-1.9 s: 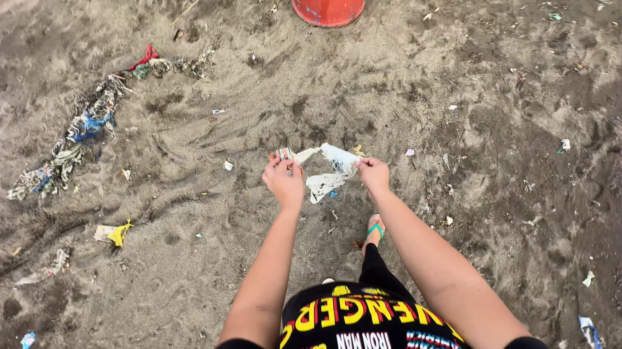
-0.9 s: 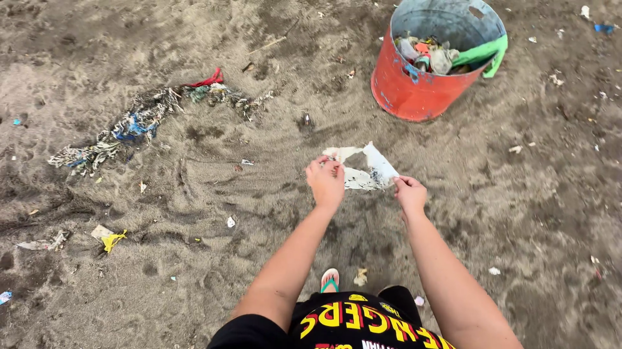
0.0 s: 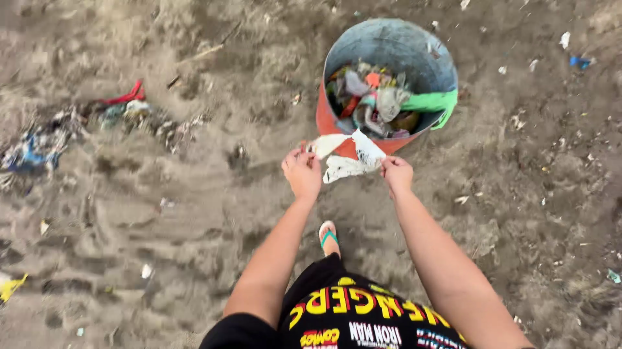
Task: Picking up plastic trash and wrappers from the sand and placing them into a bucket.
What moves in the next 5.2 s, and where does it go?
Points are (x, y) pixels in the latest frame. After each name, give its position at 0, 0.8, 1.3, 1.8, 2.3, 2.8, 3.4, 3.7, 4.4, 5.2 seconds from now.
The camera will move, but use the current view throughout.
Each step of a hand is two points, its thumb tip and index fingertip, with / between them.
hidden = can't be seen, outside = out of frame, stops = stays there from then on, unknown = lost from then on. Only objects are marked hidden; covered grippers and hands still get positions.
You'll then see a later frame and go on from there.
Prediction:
torn white plastic bag: (360, 156) (394, 78) (395, 91) (388, 89) (382, 117) hidden hidden hidden hidden hidden
small red and white wrapper: (307, 150) (351, 86) (355, 112) hidden hidden hidden hidden hidden hidden hidden
left hand: (316, 164)/(313, 162) (361, 93)/(358, 93) (360, 116)/(357, 116) (333, 110)/(334, 119) (266, 231)/(243, 249) outside outside outside outside outside
right hand: (382, 159)/(382, 158) (407, 91)/(407, 92) (409, 102)/(409, 103) (383, 91)/(390, 93) (295, 130)/(291, 137) (199, 262)/(202, 262) (110, 260)/(120, 261) (32, 309)/(46, 308) outside outside

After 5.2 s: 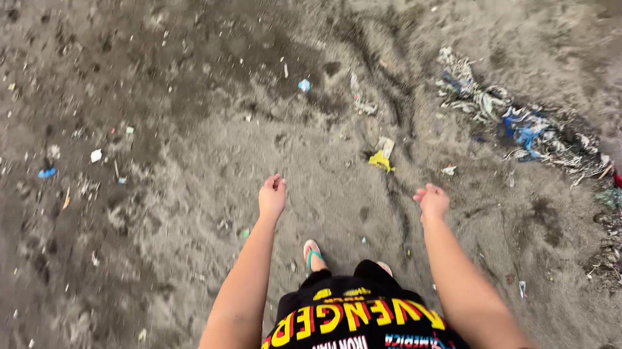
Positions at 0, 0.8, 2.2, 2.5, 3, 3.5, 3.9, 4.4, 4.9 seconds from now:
crumpled clear plastic strip: (360, 97) (360, 97) (362, 93) (363, 76) (366, 41) (384, 6) (479, 62) outside outside
dirty beige translucent wrapper: (385, 146) (385, 146) (384, 149) (394, 129) (391, 91) (404, 75) (472, 135) (592, 265) outside
left hand: (283, 180)/(279, 176) (321, 92)/(320, 91) (365, 109)/(366, 106) (358, 89)/(358, 85) (361, 49)/(362, 44) (385, 34)/(389, 27) (469, 86)/(476, 79) (602, 223)/(612, 216) outside
right hand: (431, 179)/(427, 180) (419, 150)/(417, 150) (389, 155)/(392, 158) (391, 138)/(394, 140) (396, 97)/(398, 101) (414, 83)/(413, 91) (484, 151)/(480, 158) (608, 294)/(597, 295) outside

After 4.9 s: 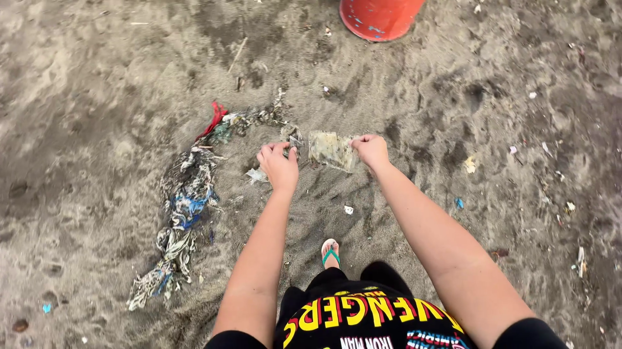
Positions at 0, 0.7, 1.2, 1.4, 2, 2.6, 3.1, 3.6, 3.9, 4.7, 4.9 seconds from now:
crumpled clear plastic strip: (286, 143) (327, 74) (337, 29) outside outside outside outside outside stops
dirty beige translucent wrapper: (331, 150) (387, 61) (383, 2) outside outside outside hidden hidden hidden hidden hidden
left hand: (295, 151)/(288, 146) (352, 51)/(347, 45) outside outside outside outside outside outside outside outside outside
right hand: (349, 143)/(353, 148) (403, 52)/(404, 56) outside outside outside outside outside outside outside outside outside

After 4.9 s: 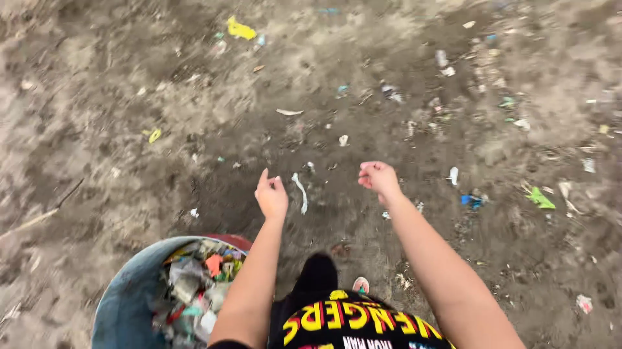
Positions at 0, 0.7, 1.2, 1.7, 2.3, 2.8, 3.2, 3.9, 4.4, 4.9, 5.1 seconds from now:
long yellow plastic strip: (241, 29) (241, 29) (241, 29) (241, 29) (241, 29) (241, 29) (239, 33) (237, 0) outside outside outside
left hand: (277, 182)/(264, 172) (275, 52)/(275, 60) outside outside outside (258, 16)/(256, 20) (257, 44)/(254, 49) (251, 12)/(250, 15) outside outside outside
right hand: (363, 165)/(362, 167) (321, 50)/(320, 55) outside outside outside outside (281, 3)/(280, 1) outside outside outside outside

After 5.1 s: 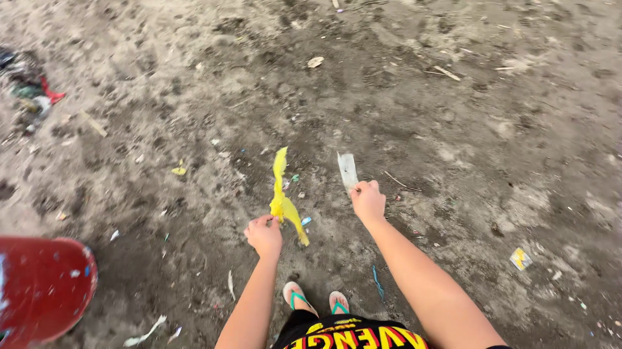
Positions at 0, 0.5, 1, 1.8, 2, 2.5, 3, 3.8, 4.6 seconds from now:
long yellow plastic strip: (282, 197) (187, 194) (50, 240) outside outside outside outside outside outside
pale grey plastic strip: (348, 172) (239, 189) (116, 183) outside outside outside (21, 272) (15, 267) (15, 267)
left hand: (277, 219)/(273, 218) (175, 238)/(173, 238) (44, 289)/(45, 291) outside outside outside outside/(1, 317) outside outside
right hand: (352, 191)/(357, 188) (234, 187)/(240, 183) (106, 211)/(112, 204) outside outside outside (10, 276)/(7, 274) outside outside

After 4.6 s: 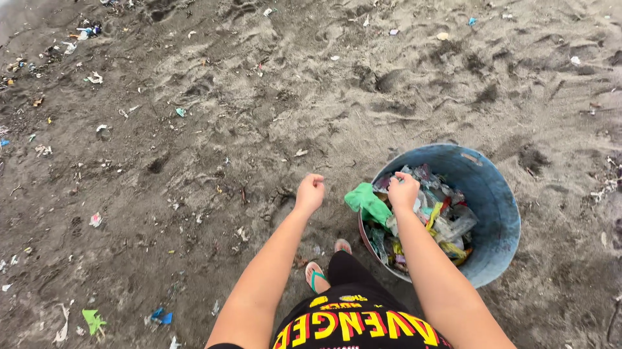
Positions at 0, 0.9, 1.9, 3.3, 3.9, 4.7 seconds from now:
left hand: (321, 183)/(321, 179) (304, 29)/(305, 32) outside outside outside outside
right hand: (393, 178)/(397, 173) (374, 12)/(377, 11) outside outside outside outside

